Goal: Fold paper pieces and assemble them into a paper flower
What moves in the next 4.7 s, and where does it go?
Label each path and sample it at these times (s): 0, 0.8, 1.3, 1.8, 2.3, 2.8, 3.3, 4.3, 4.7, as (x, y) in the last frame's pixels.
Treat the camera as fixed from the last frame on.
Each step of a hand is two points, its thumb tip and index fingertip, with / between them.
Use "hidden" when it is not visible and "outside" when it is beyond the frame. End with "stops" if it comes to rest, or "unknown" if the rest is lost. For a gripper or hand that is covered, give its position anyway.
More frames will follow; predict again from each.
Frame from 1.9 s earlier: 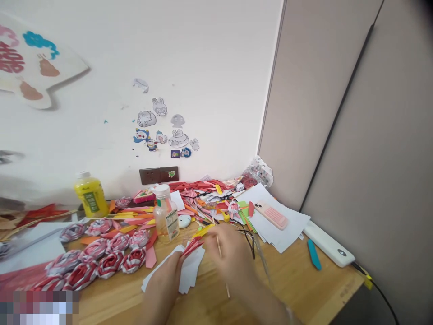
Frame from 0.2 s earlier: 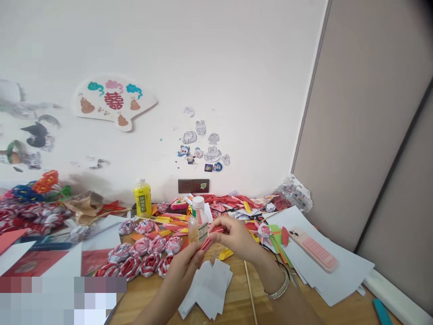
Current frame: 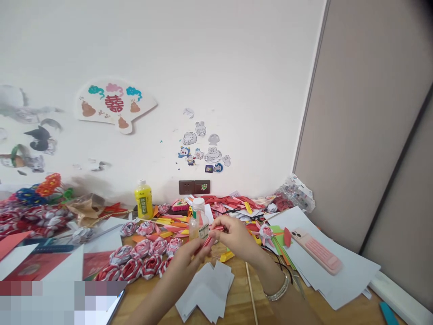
bundle of red and pink folded paper strips: (210, 238) (205, 227) (177, 212) (178, 213) (162, 210) (140, 205) (180, 215) (203, 222) (206, 229)
silver twist tie: hidden hidden (220, 221) (229, 214) (231, 237) (266, 198) (257, 222) (232, 226) (218, 228)
small stack of white paper pieces: (206, 291) (206, 291) (206, 291) (206, 291) (209, 289) (213, 285) stops
left hand: (213, 247)/(210, 260) (209, 226)/(209, 235) (180, 214)/(183, 214) (178, 214)/(182, 213) (164, 211)/(168, 212) (146, 207)/(149, 208) (191, 225)/(196, 230) (208, 227)/(208, 231) (212, 225)/(211, 243)
right hand: (210, 232)/(210, 232) (209, 233)/(205, 212) (228, 226)/(223, 227) (236, 223)/(237, 224) (230, 228)/(214, 245) (254, 203)/(248, 205) (268, 225)/(268, 232) outside (222, 233)/(222, 237)

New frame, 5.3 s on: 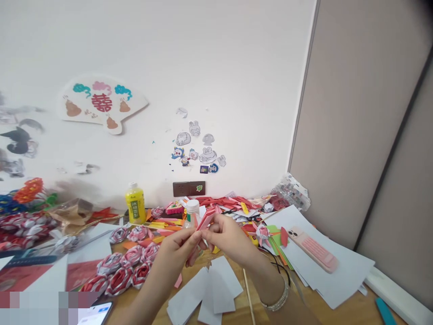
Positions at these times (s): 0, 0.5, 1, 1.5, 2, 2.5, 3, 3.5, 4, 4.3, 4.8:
bundle of red and pink folded paper strips: (201, 233) (201, 233) (200, 230) (201, 226) (201, 228) (201, 231) (201, 235) (205, 241) (210, 228) (206, 229) (201, 227)
left hand: (204, 231)/(202, 250) (200, 228)/(199, 248) (197, 231)/(197, 238) (196, 236)/(199, 218) (198, 230)/(205, 225) (203, 228)/(200, 242) (204, 228)/(196, 249) (209, 237)/(206, 249) (207, 238)/(209, 240) (204, 234)/(208, 248) (202, 230)/(198, 248)
right hand: (200, 232)/(200, 232) (198, 229)/(202, 232) (199, 229)/(203, 230) (201, 226)/(205, 228) (201, 227)/(204, 225) (200, 233)/(201, 232) (202, 237)/(204, 235) (201, 248)/(205, 239) (206, 231)/(211, 231) (206, 234)/(206, 235) (201, 236)/(204, 229)

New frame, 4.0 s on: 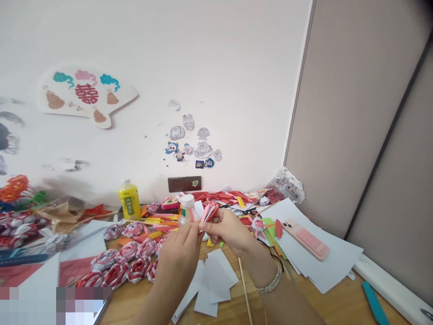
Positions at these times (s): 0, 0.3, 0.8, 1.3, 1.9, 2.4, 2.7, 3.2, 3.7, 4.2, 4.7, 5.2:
bundle of red and pink folded paper strips: (204, 222) (200, 223) (194, 222) (195, 237) (202, 222) (203, 230) (205, 233) (205, 221) (207, 233) (207, 223) (201, 226) (203, 232)
silver twist tie: hidden hidden hidden (195, 238) (200, 233) (203, 228) (205, 233) (205, 232) (205, 231) (203, 227) (202, 223) (204, 232)
left hand: (201, 233)/(203, 234) (198, 229)/(202, 243) (195, 225)/(192, 242) (193, 233)/(183, 264) (198, 228)/(200, 241) (200, 227)/(200, 247) (201, 236)/(198, 259) (205, 232)/(208, 237) (208, 234)/(206, 253) (209, 233)/(212, 236) (199, 227)/(200, 246) (202, 237)/(203, 255)
right hand: (199, 226)/(205, 226) (199, 228)/(199, 229) (195, 231)/(197, 224) (194, 246)/(197, 236) (198, 228)/(203, 226) (206, 234)/(205, 230) (207, 240)/(204, 232) (199, 225)/(203, 223) (210, 241)/(205, 235) (204, 228)/(208, 224) (207, 226)/(206, 231) (207, 232)/(203, 230)

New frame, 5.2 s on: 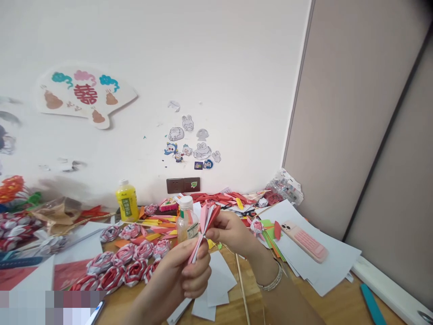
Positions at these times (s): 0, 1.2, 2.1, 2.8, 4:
silver twist tie: (202, 235) (197, 226) (201, 232) (199, 229) (202, 231)
left hand: (201, 240)/(201, 258) (202, 231)/(204, 251) (201, 233)/(205, 255) (197, 230)/(197, 256) (200, 235)/(199, 261)
right hand: (205, 234)/(202, 232) (198, 226)/(201, 229) (201, 233)/(203, 236) (204, 230)/(203, 234) (206, 232)/(207, 235)

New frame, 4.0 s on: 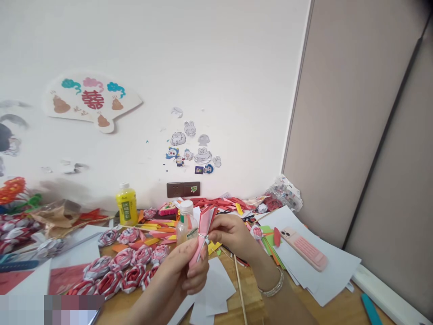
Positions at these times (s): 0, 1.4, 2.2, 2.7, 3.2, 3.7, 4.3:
silver twist tie: (203, 236) (202, 245) (200, 229) stops
left hand: (201, 239)/(199, 266) (201, 250)/(197, 276) (201, 233)/(201, 251) (200, 237)/(202, 256) (207, 235)/(205, 242) (206, 235)/(200, 250) (200, 240)/(197, 260)
right hand: (207, 237)/(207, 240) (206, 245)/(196, 240) (203, 227)/(206, 234) (204, 229)/(206, 235) (206, 224)/(204, 200) (196, 247)/(202, 222) (208, 237)/(204, 228)

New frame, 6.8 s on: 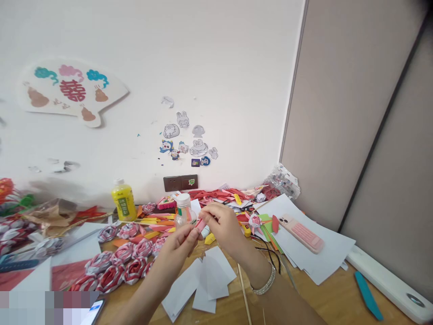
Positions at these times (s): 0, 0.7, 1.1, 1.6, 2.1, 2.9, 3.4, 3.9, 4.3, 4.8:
bundle of red and pink folded paper strips: (200, 226) (197, 226) (205, 228) (192, 221) (196, 223) (192, 227) (190, 227) (191, 228) (191, 229) (188, 234)
silver twist tie: hidden hidden (205, 226) (192, 221) (196, 223) (192, 225) (189, 227) (190, 227) (191, 228) (188, 233)
left hand: (202, 227)/(200, 243) (198, 229)/(195, 244) (204, 232)/(208, 247) (199, 229)/(195, 223) (197, 230)/(195, 217) (185, 235)/(192, 208) (180, 234)/(185, 218) (183, 231)/(193, 227) (185, 230)/(193, 229) (181, 236)/(188, 242)
right hand: (202, 214)/(200, 226) (203, 212)/(200, 224) (208, 208)/(204, 212) (193, 236)/(197, 199) (204, 228)/(200, 203) (199, 229)/(195, 223) (197, 231)/(190, 224) (196, 231)/(194, 227) (195, 229)/(190, 227) (190, 240)/(190, 236)

